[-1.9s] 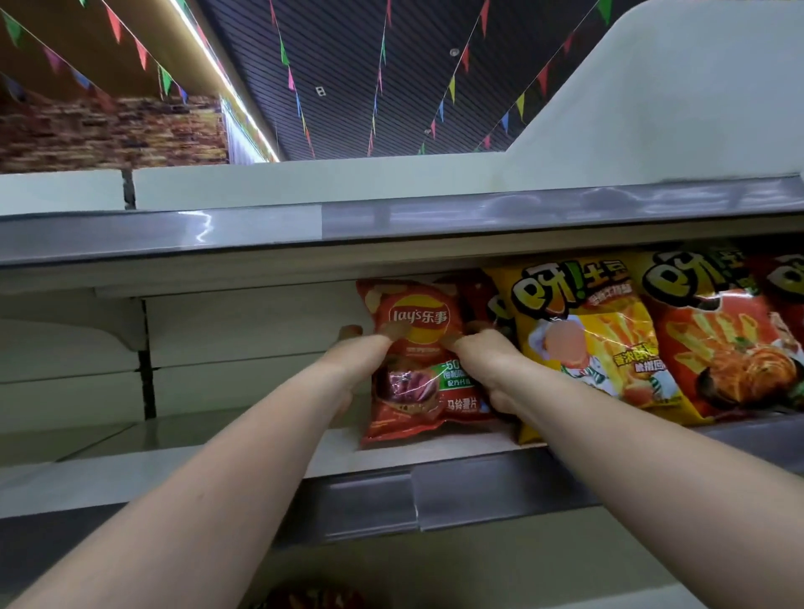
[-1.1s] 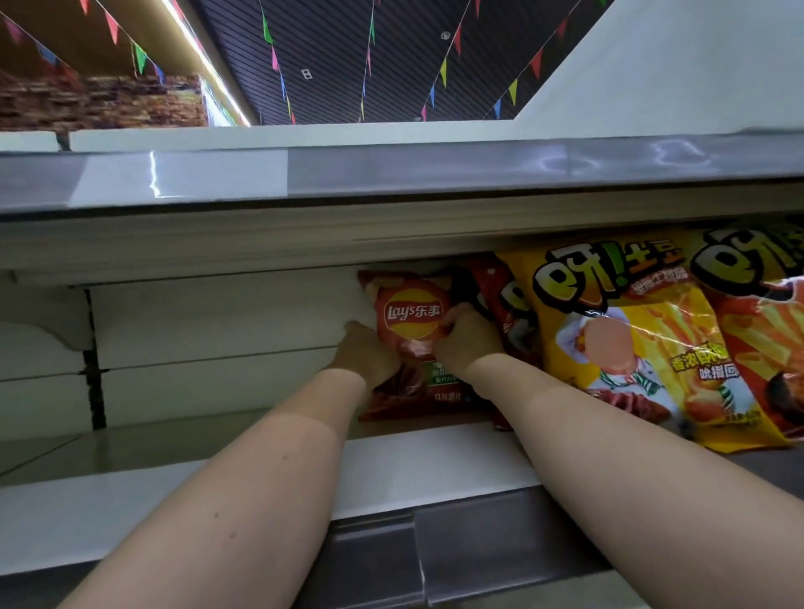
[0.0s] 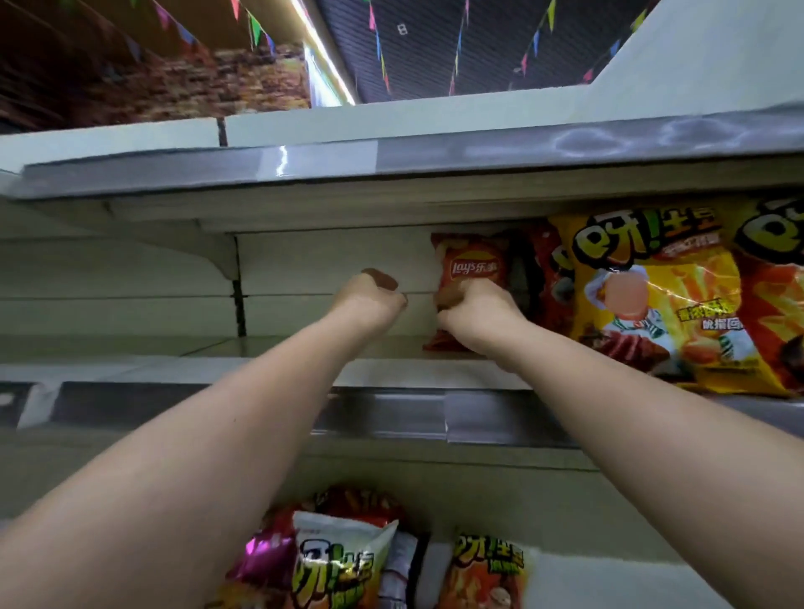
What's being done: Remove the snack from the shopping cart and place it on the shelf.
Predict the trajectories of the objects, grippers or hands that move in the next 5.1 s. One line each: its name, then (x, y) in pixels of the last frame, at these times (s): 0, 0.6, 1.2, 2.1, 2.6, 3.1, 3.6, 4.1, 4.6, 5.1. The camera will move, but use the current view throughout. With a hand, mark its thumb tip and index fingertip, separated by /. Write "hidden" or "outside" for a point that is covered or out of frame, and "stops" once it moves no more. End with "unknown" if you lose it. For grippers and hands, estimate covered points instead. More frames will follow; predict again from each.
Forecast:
left hand: (403, 289)/(395, 283) (47, 415)/(52, 403) outside outside outside outside outside outside outside outside
right hand: (441, 306)/(436, 298) (136, 421)/(104, 401) outside outside outside outside outside outside outside outside

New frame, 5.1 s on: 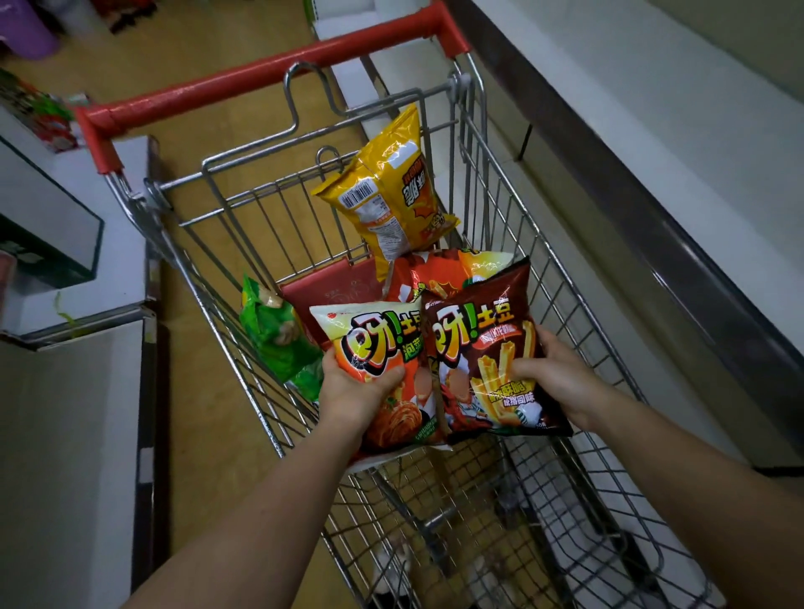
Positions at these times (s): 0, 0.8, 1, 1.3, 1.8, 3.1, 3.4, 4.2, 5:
orange and pale green snack bag: (383, 377) (349, 180) (364, 41) hidden hidden hidden hidden hidden hidden
dark brown potato stick bag: (490, 355) (557, 183) (766, 31) hidden hidden hidden hidden hidden hidden
left hand: (402, 364)/(346, 342) (396, 165)/(293, 120) outside unknown
right hand: (502, 381)/(505, 329) (552, 226)/(612, 125) (704, 114)/outside unknown

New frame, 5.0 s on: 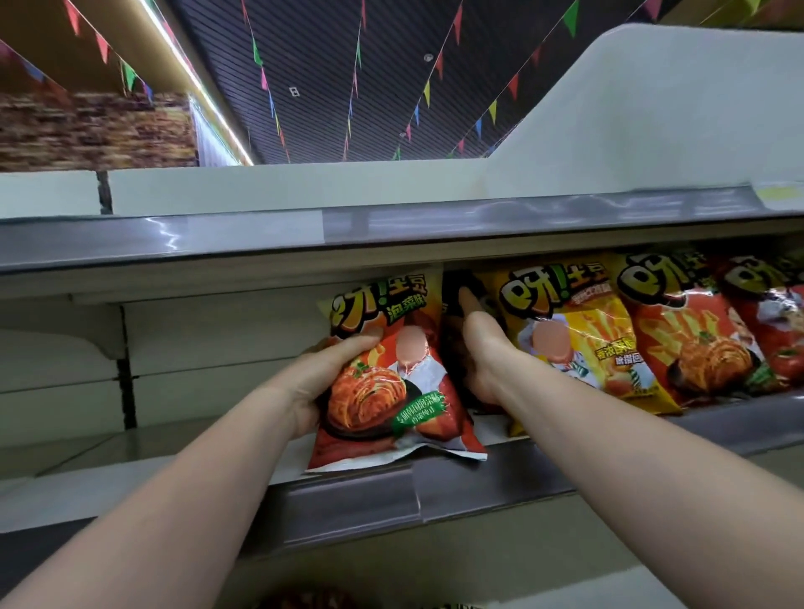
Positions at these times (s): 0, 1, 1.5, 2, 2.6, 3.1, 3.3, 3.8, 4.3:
orange and pale green snack bag: (389, 373) (424, 364) (445, 358) (445, 358) hidden hidden hidden hidden hidden
dark brown potato stick bag: (462, 320) (485, 334) (499, 343) hidden hidden hidden hidden hidden hidden
left hand: (387, 340)/(390, 357) (410, 298)/(373, 321) (279, 345)/(283, 353) outside unknown
right hand: (450, 287)/(432, 326) (453, 310)/(476, 298) (360, 361)/(350, 314) outside unknown

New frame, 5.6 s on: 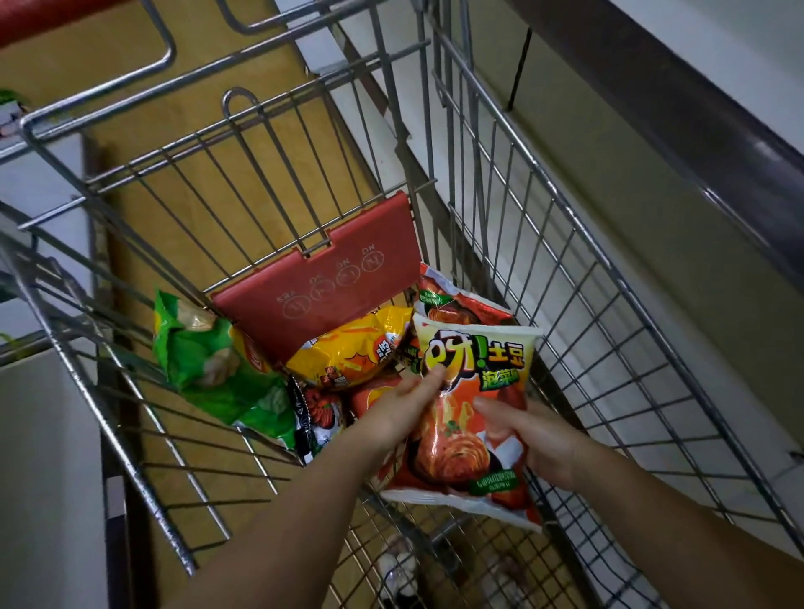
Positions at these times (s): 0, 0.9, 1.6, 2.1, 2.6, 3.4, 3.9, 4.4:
orange and pale green snack bag: (467, 421) (494, 396) (498, 409) (512, 396) (511, 335) hidden hidden hidden
yellow potato stick bag: (352, 348) (398, 354) (409, 375) (410, 388) (383, 348) hidden hidden hidden
left hand: (455, 364)/(430, 373) (428, 399)/(386, 353) (397, 353)/(351, 350) (425, 393)/(405, 382) (423, 342)/(346, 324) unknown
right hand: (468, 411)/(458, 395) (470, 396)/(505, 374) (473, 407)/(506, 384) (486, 397)/(516, 374) (473, 340)/(516, 310) unknown

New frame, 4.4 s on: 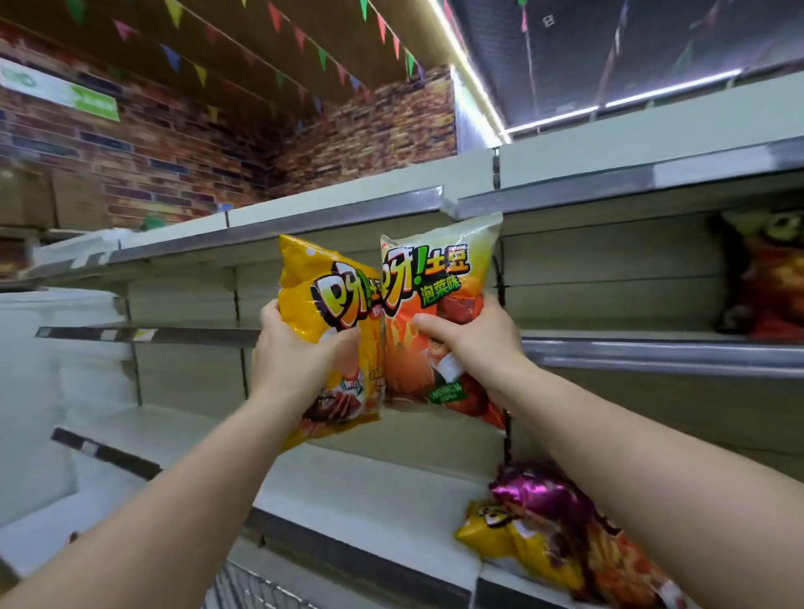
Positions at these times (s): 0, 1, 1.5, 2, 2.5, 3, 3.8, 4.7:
orange and pale green snack bag: (440, 320) outside (710, 280) (668, 275) (669, 274) (711, 281) hidden hidden
yellow potato stick bag: (329, 337) (640, 277) (642, 276) (644, 276) (608, 277) (640, 272) (687, 277) (697, 268)
left hand: (357, 322)/(292, 292) (678, 248)/(583, 242) unknown
right hand: (410, 315)/(444, 299) (786, 237)/outside (674, 243)/(691, 271) (659, 254)/(670, 257) (668, 264)/(662, 267) (694, 237)/(679, 249) (721, 276)/(730, 237) (624, 264)/(633, 239)

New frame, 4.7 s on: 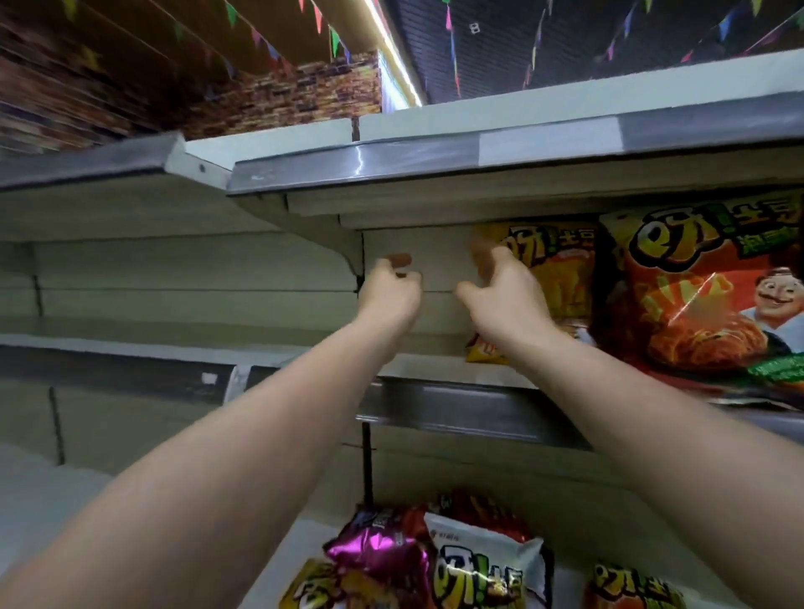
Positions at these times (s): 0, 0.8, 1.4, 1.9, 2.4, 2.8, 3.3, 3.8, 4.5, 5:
left hand: (409, 268)/(406, 259) outside outside outside outside outside outside outside outside outside
right hand: (455, 276)/(473, 243) outside outside outside outside outside outside outside outside outside

